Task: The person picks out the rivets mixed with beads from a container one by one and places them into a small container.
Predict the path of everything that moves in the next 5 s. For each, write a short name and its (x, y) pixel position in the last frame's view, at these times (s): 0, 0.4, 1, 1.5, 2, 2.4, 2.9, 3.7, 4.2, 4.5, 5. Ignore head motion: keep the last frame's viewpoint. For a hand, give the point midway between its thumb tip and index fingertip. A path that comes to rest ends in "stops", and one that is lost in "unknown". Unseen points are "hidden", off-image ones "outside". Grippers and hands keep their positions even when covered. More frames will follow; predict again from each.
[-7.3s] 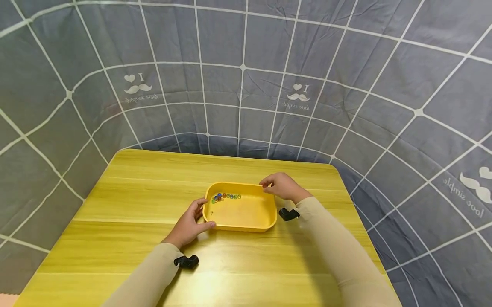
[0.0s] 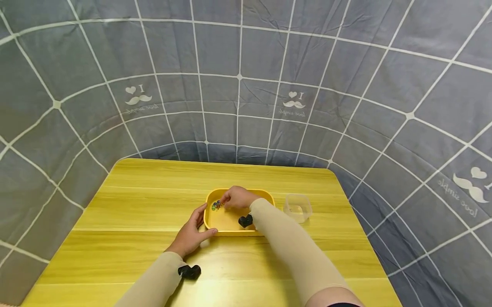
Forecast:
small metal rivet: hidden hidden hidden (222, 209) (228, 206) (239, 196) (267, 188) (294, 197) (296, 198) hidden hidden
right hand: (219, 207) (217, 209) (217, 212) (220, 212) (226, 208) (237, 197) (264, 189) (292, 198) (293, 199) (294, 198) (264, 192)

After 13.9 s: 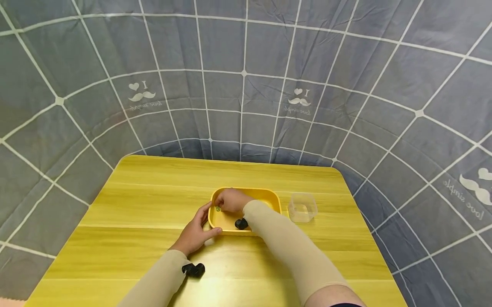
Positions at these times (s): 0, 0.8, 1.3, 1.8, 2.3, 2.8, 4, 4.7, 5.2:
small metal rivet: hidden hidden hidden (219, 210) (220, 208) (227, 204) (265, 188) (296, 193) (306, 200)
right hand: (216, 209) (217, 213) (216, 215) (217, 213) (219, 210) (226, 206) (263, 189) (293, 194) (304, 201)

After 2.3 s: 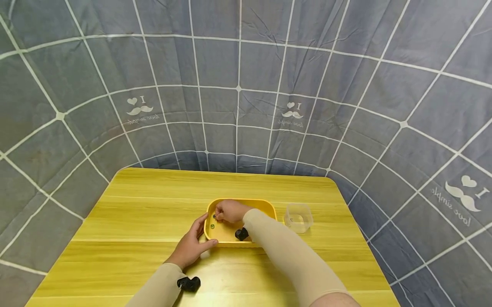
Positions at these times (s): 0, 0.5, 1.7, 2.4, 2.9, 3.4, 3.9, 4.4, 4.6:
small metal rivet: (216, 218) (222, 214) (260, 197) (290, 202) (301, 208) (302, 211) (298, 222) hidden hidden
right hand: (215, 220) (221, 215) (258, 198) (288, 203) (298, 210) (300, 212) (300, 213) (281, 205) (265, 203)

